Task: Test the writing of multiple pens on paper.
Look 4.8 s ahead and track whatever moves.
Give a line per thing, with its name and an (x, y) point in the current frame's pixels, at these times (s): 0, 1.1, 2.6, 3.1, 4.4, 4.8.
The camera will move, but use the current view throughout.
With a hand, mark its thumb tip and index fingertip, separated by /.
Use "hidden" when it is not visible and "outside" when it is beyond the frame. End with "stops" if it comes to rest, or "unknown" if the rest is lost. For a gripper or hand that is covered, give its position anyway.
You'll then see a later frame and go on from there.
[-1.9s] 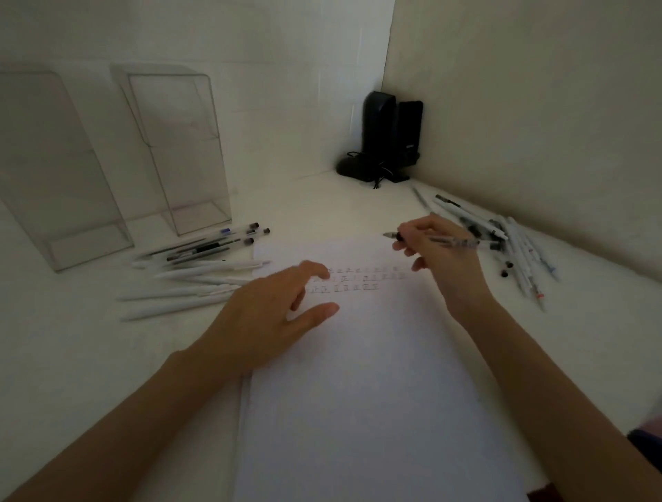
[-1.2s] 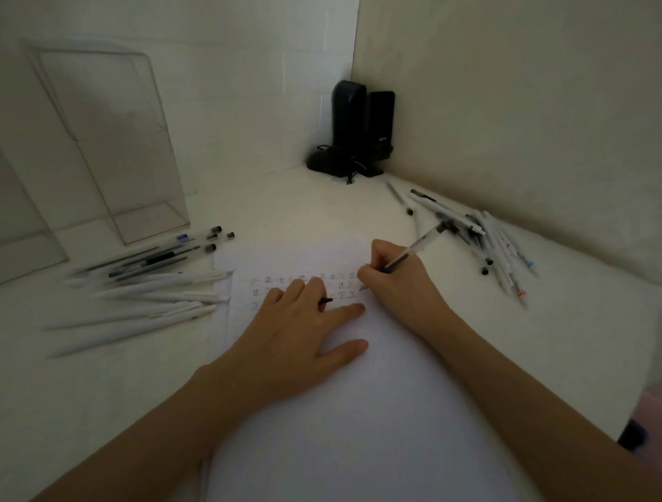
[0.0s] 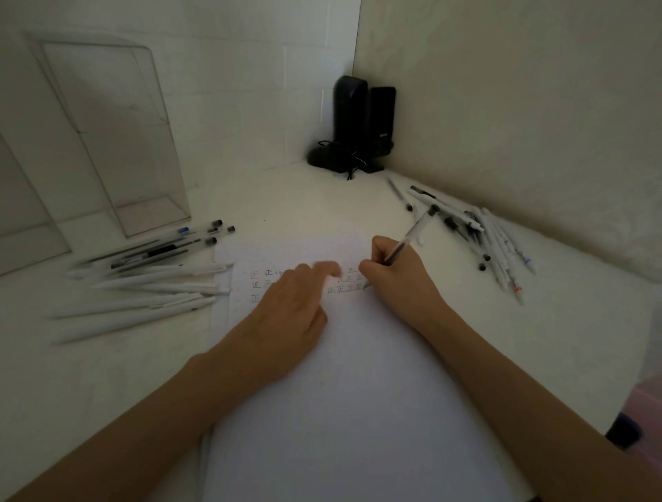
black-grip gel pen with label: (403, 244) (391, 262) (187, 253) stops
white click pen with blue accent: (418, 221) (418, 221) (430, 209) (322, 261) (406, 251) (410, 241)
black pen cap: hidden (331, 286) (142, 270) stops
left hand: (321, 299)/(348, 274) (338, 285)/(332, 280) (279, 280)/(284, 288) (262, 273)/(267, 271) (358, 362)/(377, 311) (363, 361)/(378, 307)
right hand: (366, 264)/(384, 267) (356, 257)/(344, 276) (433, 233)/(436, 236) (318, 265)/(326, 248) (358, 251)/(365, 259) (362, 263)/(382, 268)

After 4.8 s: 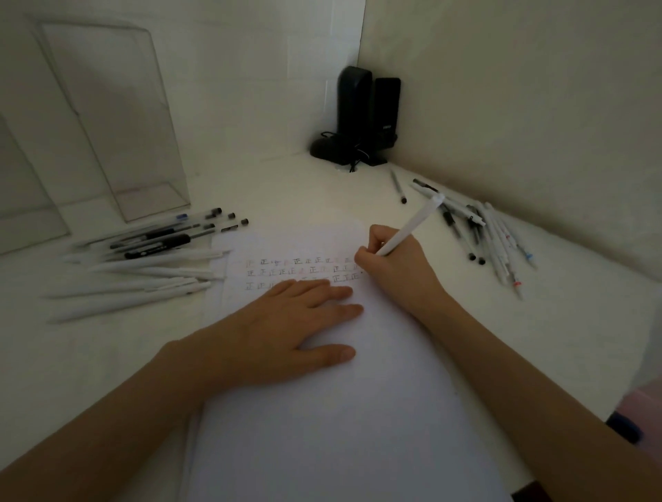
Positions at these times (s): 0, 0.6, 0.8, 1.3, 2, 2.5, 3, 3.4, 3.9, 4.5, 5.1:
white click pen with blue accent: (407, 230) (400, 231) (401, 231) (394, 225) (331, 252) (227, 209) (191, 234) (179, 243) (163, 256) stops
clear gel pen with black grip: (455, 229) (455, 229) (455, 229) (455, 229) (455, 229) (455, 229) (455, 229) (453, 222) (330, 232) (360, 256) (417, 235)
black pen cap: hidden hidden hidden hidden hidden hidden hidden hidden (280, 244) (282, 274) (337, 289)
left hand: (354, 348)/(372, 296) (352, 349)/(372, 297) (353, 348)/(371, 298) (352, 349)/(371, 297) (337, 276)/(343, 222) (246, 203)/(248, 221) (231, 244)/(214, 235) (232, 231)/(223, 229) (291, 239)/(288, 242) (330, 265)/(318, 270) (381, 324)/(381, 273)
right hand: (359, 253)/(378, 258) (363, 255)/(381, 259) (362, 253)/(380, 258) (364, 255)/(382, 259) (329, 254)/(340, 263) (342, 246)/(340, 219) (453, 239)/(473, 235) (470, 230)/(471, 234) (361, 225)/(357, 223) (341, 257)/(341, 261) (381, 242)/(403, 248)

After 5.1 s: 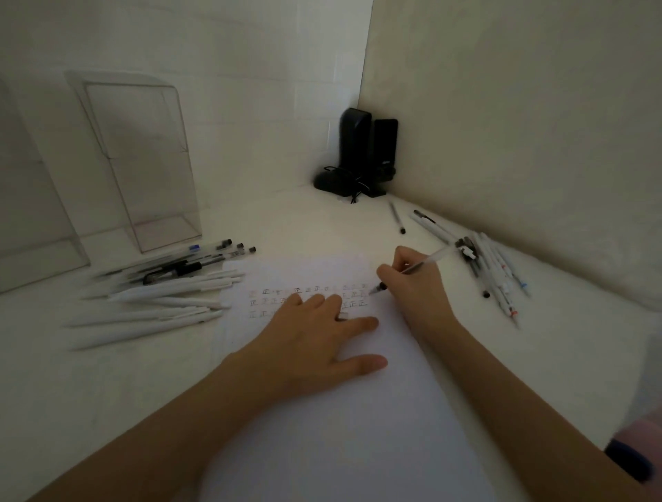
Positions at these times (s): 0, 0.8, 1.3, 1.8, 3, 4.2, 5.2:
clear gel pen with black grip: (416, 266) (408, 262) (411, 262) (407, 261) (386, 284) (177, 252) (177, 252)
slim frosted pen with black end: (397, 216) (397, 216) (397, 216) (397, 216) (397, 216) (396, 213) (344, 292)
black pen cap: (341, 318) (341, 315) (341, 316) (341, 317) (323, 304) (133, 260) (133, 260)
left hand: (384, 353)/(382, 303) (382, 342)/(378, 298) (380, 343)/(379, 298) (377, 347)/(380, 299) (345, 303)/(346, 303) (299, 313)/(318, 307) (326, 306)/(317, 299)
right hand: (382, 272)/(403, 279) (373, 279)/(388, 286) (374, 280)/(390, 285) (374, 280)/(393, 284) (364, 276)/(353, 289) (403, 224)/(411, 228) (351, 280)/(356, 285)

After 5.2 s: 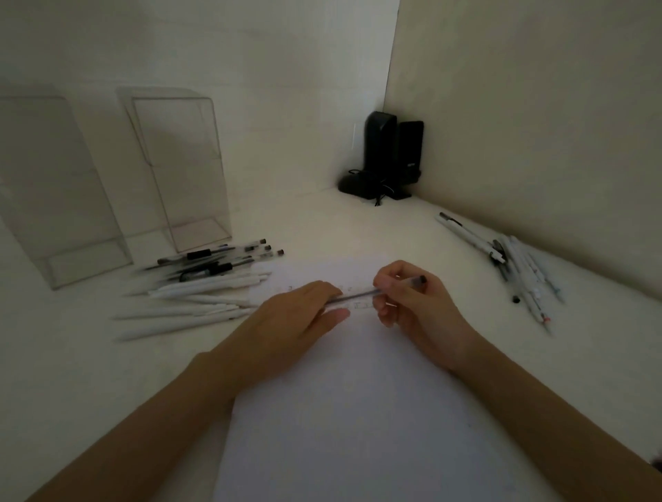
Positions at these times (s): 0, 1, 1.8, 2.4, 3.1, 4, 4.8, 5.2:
slim frosted pen with black end: (367, 293) (475, 268) (446, 273) (446, 275) (480, 269) (348, 294) (197, 235) hidden
clear gel pen with black grip: (506, 276) (506, 276) (506, 276) (506, 276) (506, 276) (506, 276) (506, 276) (482, 274)
white pen with black clip: (469, 235) (469, 235) (469, 235) (469, 235) (469, 235) (469, 235) (469, 235) (467, 221)
white pen with dark end: hidden hidden hidden hidden hidden hidden (479, 243) (457, 236)
left hand: (349, 306)/(340, 300) (371, 347)/(367, 295) (374, 366)/(374, 314) (372, 368)/(376, 313) (356, 327)/(373, 294) (297, 308)/(299, 306) (148, 251)/(152, 250) (277, 288)/(281, 288)
right hand: (375, 282)/(379, 287) (412, 261)/(430, 278) (406, 289)/(420, 291) (403, 288)/(418, 293) (427, 260)/(443, 279) (327, 287)/(316, 300) (302, 263)/(303, 260) (446, 245)/(453, 240)

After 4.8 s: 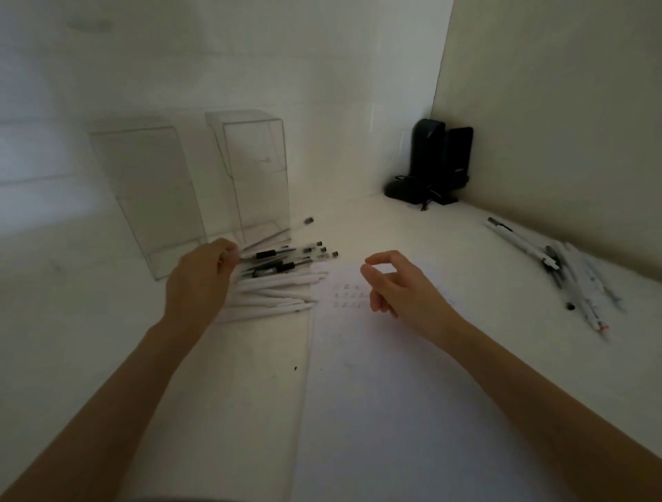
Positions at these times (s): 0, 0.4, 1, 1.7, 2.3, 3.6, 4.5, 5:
white click pen with orange accent: (588, 309) (588, 309) (530, 283) (440, 240) (398, 284) (371, 275) (373, 273) (393, 279)
clear gel pen with black grip: (560, 284) (534, 280) (503, 275) (493, 280) stops
white pen with black clip: (520, 241) (519, 228) (528, 264) (539, 305) stops
white pen with dark end: (532, 250) (508, 243) (486, 236) (478, 236) stops
left hand: (231, 251)/(232, 251) (339, 286)/(340, 286) (360, 302)/(367, 306) (346, 280)/(347, 269) (332, 356)/(335, 329) (330, 366)/(337, 331) (328, 363)/(337, 329) (325, 338)/(328, 319)
right hand: (362, 265)/(360, 262) (496, 251)/(503, 246) (512, 287)/(522, 276) (429, 239)/(423, 242) (373, 295)/(390, 284) (337, 291)/(352, 294) (339, 293)/(351, 296) (347, 257)/(358, 265)

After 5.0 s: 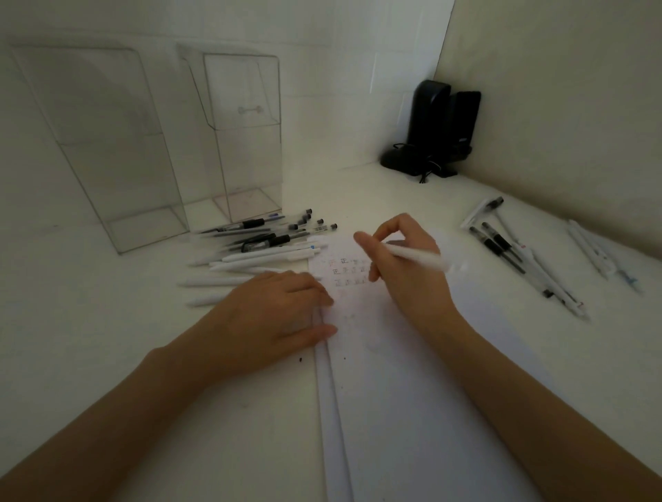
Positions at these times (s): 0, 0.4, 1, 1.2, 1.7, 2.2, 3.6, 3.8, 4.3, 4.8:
white click pen with orange accent: (416, 256) (296, 258) (299, 269) (278, 264) (217, 252) (238, 257) (240, 273) stops
clear gel pen with black grip: (507, 247) (507, 247) (505, 245) (461, 212) (340, 265) (372, 269) (414, 246) stops
black pen cap: hidden hidden hidden (441, 191) (301, 269) (321, 284) (321, 294) (321, 294) (322, 285) (324, 275)
white paper sheet with handwriting: (432, 364) (426, 351) (435, 355) stops
left hand: (338, 325)/(336, 302) (310, 258)/(329, 252) (297, 264)/(290, 278) (304, 268)/(286, 251) (312, 262)/(303, 274) (331, 286)/(343, 277) (356, 340)/(356, 301) (357, 340)/(357, 298) (338, 315)/(352, 290) (337, 289)/(322, 276)
right hand: (359, 230)/(371, 239) (346, 252)/(336, 215) (513, 260)/(521, 259) (473, 217)/(469, 216) (358, 260)/(350, 258) (332, 267)/(355, 276) (374, 258)/(390, 263) (375, 257)/(391, 262) (377, 256)/(396, 261) (375, 226)/(362, 248)

